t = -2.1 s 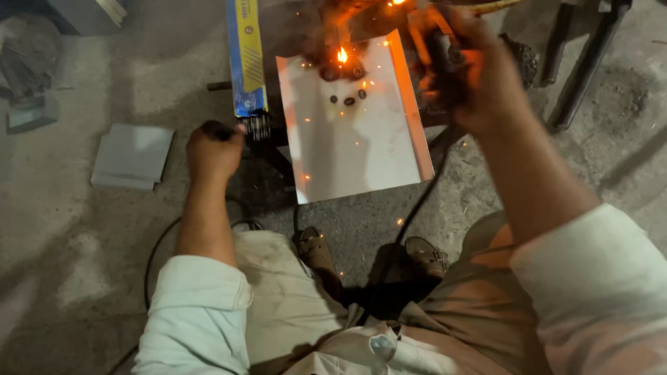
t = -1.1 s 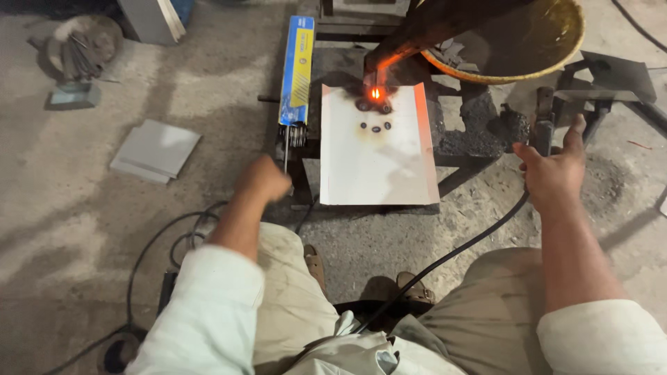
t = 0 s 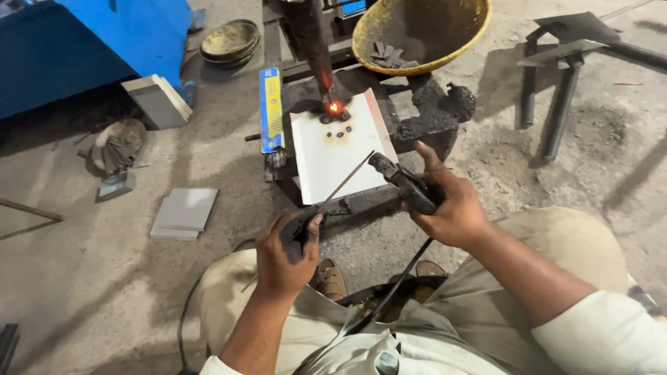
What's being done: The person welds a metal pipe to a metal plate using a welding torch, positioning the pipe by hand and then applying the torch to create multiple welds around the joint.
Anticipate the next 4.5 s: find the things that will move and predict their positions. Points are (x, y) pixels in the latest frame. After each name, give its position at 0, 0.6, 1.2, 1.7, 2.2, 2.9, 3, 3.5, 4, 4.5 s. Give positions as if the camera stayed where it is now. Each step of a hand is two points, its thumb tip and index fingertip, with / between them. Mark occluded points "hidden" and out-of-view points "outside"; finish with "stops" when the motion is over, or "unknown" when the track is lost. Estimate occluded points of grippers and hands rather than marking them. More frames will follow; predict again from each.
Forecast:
black electrode holder (welding torch): (407, 185) (402, 178) (400, 204) (467, 148) (409, 127) (422, 122) (426, 122) (421, 121) (418, 127) (415, 123)
thin welding rod: (333, 195) (337, 194) (316, 173) (406, 108) (360, 97) (370, 96) (380, 93) (374, 93) (374, 97) (368, 96)
small dark welding glass: (297, 231) (305, 231) (244, 209) (259, 206) (289, 216) (284, 211) stops
left hand: (315, 218)/(311, 217) (319, 223)/(320, 214) (253, 203)/(250, 189) (281, 196)/(261, 195) (301, 207)/(295, 209) (298, 201)/(296, 205) (297, 201)/(296, 205) (294, 198)/(296, 205) (297, 199)/(300, 206) (299, 196)/(304, 204)
right hand: (409, 204)/(422, 139) (404, 200)/(415, 136) (393, 223)/(386, 189) (434, 172)/(467, 139) (384, 153)/(428, 100) (396, 146)/(432, 111) (397, 143)/(432, 112) (398, 149)/(435, 103) (396, 155)/(433, 104) (394, 153)/(407, 113)

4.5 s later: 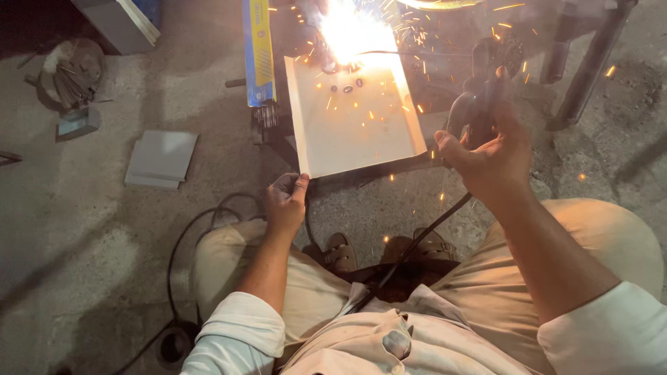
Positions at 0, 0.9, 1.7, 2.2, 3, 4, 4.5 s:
black electrode holder (welding torch): (477, 99) (475, 96) (505, 97) (344, 165) (282, 131) (298, 128) (307, 121)
thin welding rod: (415, 53) (408, 53) (453, 28) (306, 113) hidden hidden hidden
small dark welding glass: (286, 185) (280, 187) (295, 187) (307, 188) (330, 189) (332, 191) (335, 190)
left hand: (305, 174)/(310, 183) (300, 178)/(301, 181) (302, 172)/(310, 178) (317, 177)/(322, 195) (345, 201)/(342, 195) stops
right hand: (442, 138)/(467, 83) (441, 135)/(504, 69) (506, 102)/(509, 75) (344, 183)/(355, 135) (284, 149)/(281, 111) (298, 145)/(300, 115) (310, 141)/(318, 108)

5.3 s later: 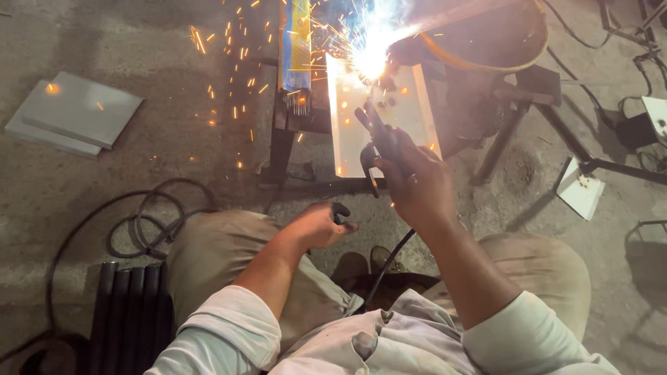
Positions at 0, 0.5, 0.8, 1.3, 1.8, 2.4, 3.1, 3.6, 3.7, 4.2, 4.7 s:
black electrode holder (welding torch): (382, 141) (383, 142) (381, 139) (385, 141) (390, 145) (389, 159) (387, 160) (386, 160) (387, 161) (388, 157) (391, 156)
left hand: (356, 230)/(345, 221) (353, 225)/(342, 215) (352, 225)/(345, 214) (350, 224)/(332, 212) (348, 226)/(328, 228) (353, 230)/(341, 222) (353, 232)/(342, 225) (351, 232)/(340, 228) (351, 231)/(340, 224) (350, 234)/(342, 229) (346, 232)/(336, 229)
right hand: (379, 160)/(391, 127) (378, 161)/(390, 129) (378, 160)/(394, 127) (382, 161)/(398, 126) (387, 161)/(405, 128) (385, 174)/(404, 142) (384, 174)/(401, 142) (382, 176)/(400, 142) (383, 175)/(402, 143) (386, 173)/(402, 141) (387, 174)/(408, 142)

